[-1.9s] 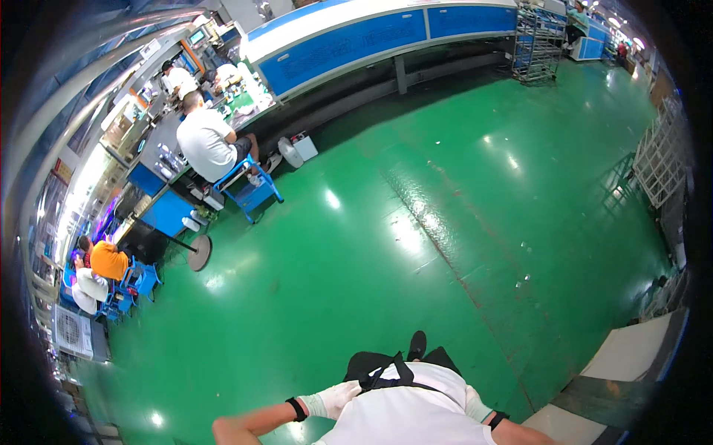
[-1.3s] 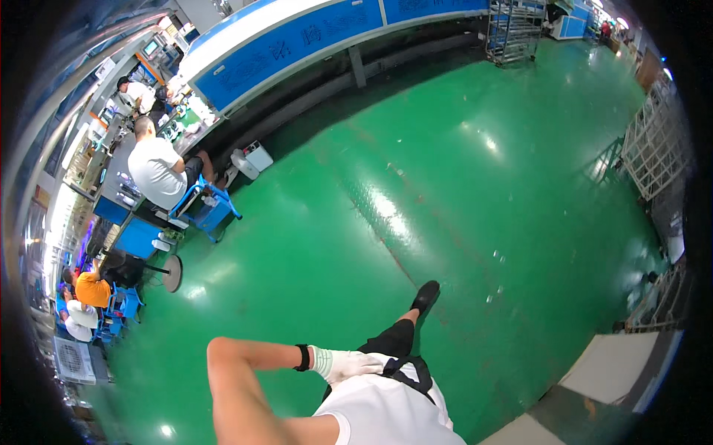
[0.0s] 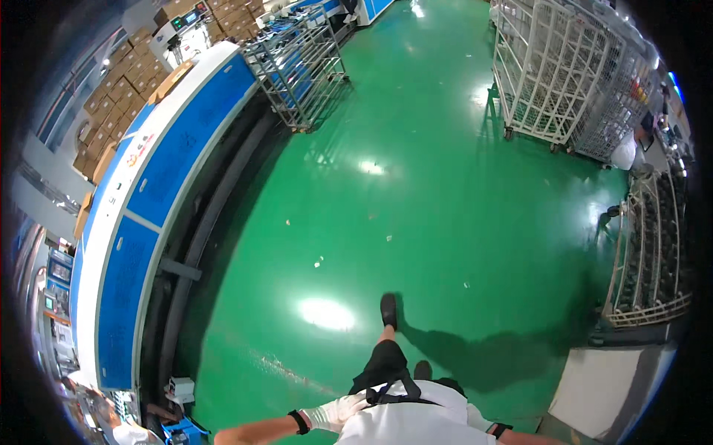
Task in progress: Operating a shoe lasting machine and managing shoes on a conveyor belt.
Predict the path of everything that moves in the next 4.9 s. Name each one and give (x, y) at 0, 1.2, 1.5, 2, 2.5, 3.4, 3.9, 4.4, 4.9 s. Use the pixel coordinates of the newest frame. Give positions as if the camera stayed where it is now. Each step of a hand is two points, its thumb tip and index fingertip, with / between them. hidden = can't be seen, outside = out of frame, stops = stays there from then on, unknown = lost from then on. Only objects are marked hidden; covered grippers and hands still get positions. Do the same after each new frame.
left hand: (360, 428)/(378, 398) (412, 141)/(416, 136) (408, 104)/(410, 111) (400, 51)/(397, 47) (381, 64)/(372, 71) (349, 42)/(346, 48) (351, 44)/(350, 48) (328, 46)/(330, 50) (318, 52)/(320, 54)
right hand: (471, 379)/(458, 379) (484, 156)/(474, 161) unknown

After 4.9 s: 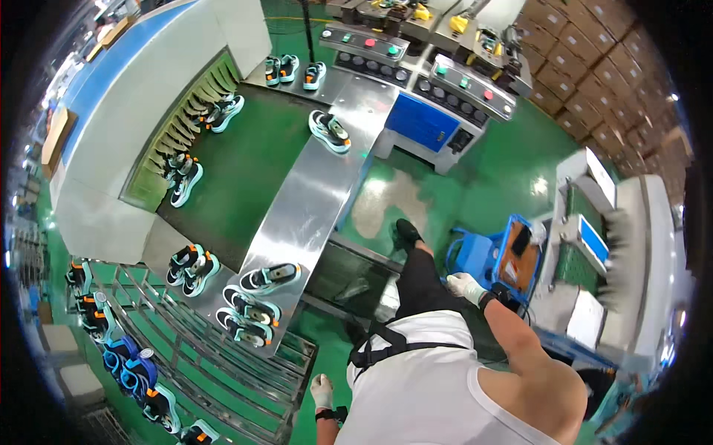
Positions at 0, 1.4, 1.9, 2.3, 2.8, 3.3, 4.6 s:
black and mint sneaker: (186, 184) (186, 184) (225, 164) (380, 35) (523, 85) (530, 67) (484, 34)
black and mint sneaker: hidden hidden hidden (496, 51) (496, 51) (491, 43) (333, 120)
left hand: (322, 375)/(324, 375) (206, 194)/(192, 204) (211, 175)/(209, 176) (390, 56)/(390, 51) (500, 50)/(492, 42) (482, 38)/(480, 39) (352, 139)/(333, 135)
right hand: (447, 278)/(446, 284) (504, 180)/(505, 187) (379, 99)/(384, 105) (382, 67)/(386, 57) (524, 103)/(516, 105) (530, 87)/(530, 89) (442, 101)/(440, 76)

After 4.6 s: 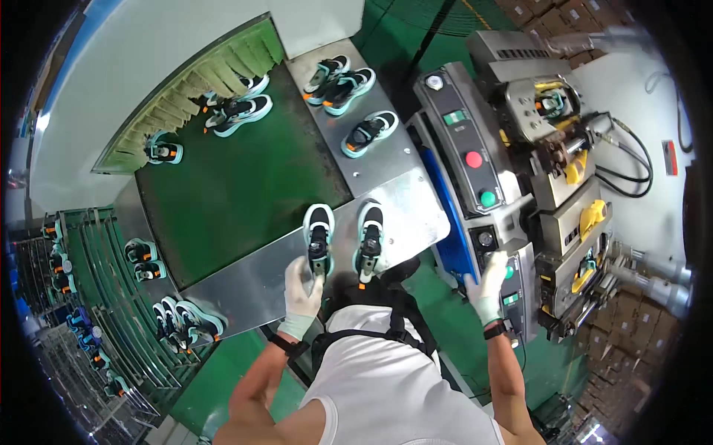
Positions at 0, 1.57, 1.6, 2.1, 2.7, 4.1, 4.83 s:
black and mint sneaker: (369, 239) outside outside hidden hidden hidden hidden
black and mint sneaker: (319, 237) outside stops
black and mint sneaker: (238, 113) (238, 113) (238, 113) (238, 113) (240, 124) (565, 270) (548, 107)
black and mint sneaker: (551, 105) (551, 105) (551, 105) (551, 105) (551, 105) (536, 97) (392, 181)
left hand: (321, 279)/(305, 260) outside outside (400, 231)/(392, 227) (242, 134)/(237, 124) (537, 103)/(534, 83) (389, 195)/(372, 174)
right hand: (469, 276)/(498, 252) outside outside (427, 359)/(434, 354) (443, 359)/(441, 359) (556, 308)/(545, 280) (549, 102)/(549, 105)

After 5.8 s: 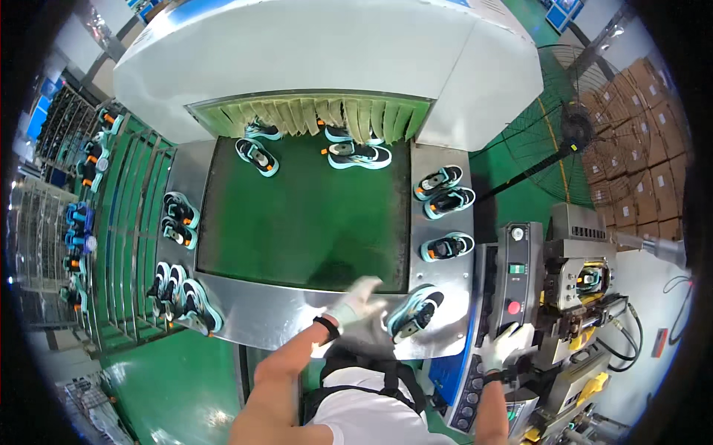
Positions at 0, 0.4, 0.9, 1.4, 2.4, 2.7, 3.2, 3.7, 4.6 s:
black and mint sneaker: (558, 418) (558, 418) (558, 418) (558, 418) (558, 418) (558, 418) (558, 418) (558, 418) (520, 419)
black and mint sneaker: (257, 157) (246, 160) (310, 244) outside outside outside outside outside (565, 435)
left hand: (373, 302)/(367, 282) (245, 162)/(232, 150) (305, 241)/(303, 234) (498, 427)/(524, 426) (509, 420)/(524, 412) (515, 408)/(528, 398) (520, 405)/(532, 396) (540, 411)/(550, 398) (507, 392)/(519, 380)
right hand: (488, 338)/(516, 321) (463, 368)/(488, 357) (386, 356)/(406, 343) (473, 429)/(484, 414) outside outside outside outside (546, 412)/(546, 411)

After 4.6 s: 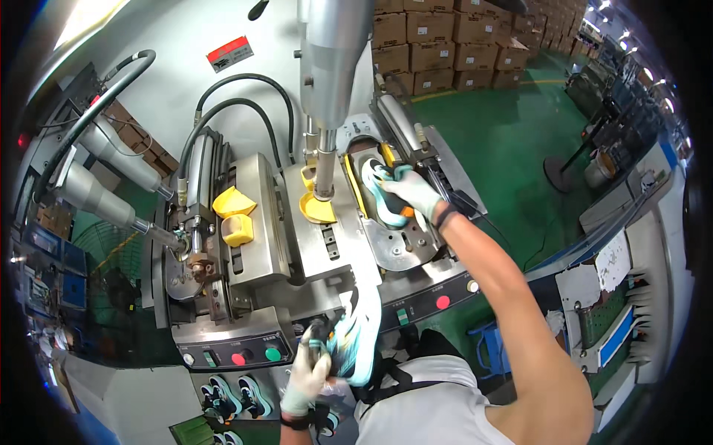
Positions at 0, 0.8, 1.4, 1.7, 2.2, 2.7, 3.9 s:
black and mint sneaker: (351, 339) (328, 401) (321, 380) (341, 386) (525, 372) (608, 360) hidden
black and mint sneaker: (324, 419) (324, 419) (309, 398) (319, 397) (491, 359) (607, 300) hidden
black and mint sneaker: (384, 192) (284, 316) (284, 316) (284, 316) hidden hidden hidden
left hand: (326, 357)/(315, 329) (340, 401)/(321, 397) (329, 405)/(312, 404) (330, 408)/(317, 402) (477, 386)/(471, 362) (598, 316)/(607, 291) (242, 442)/(230, 442)
right hand: (385, 188)/(388, 180) (375, 338)/(360, 313) (328, 390)/(339, 367) (348, 388)/(357, 374) (521, 384)/(526, 371) (603, 358)/(610, 366) (441, 354)/(446, 341)

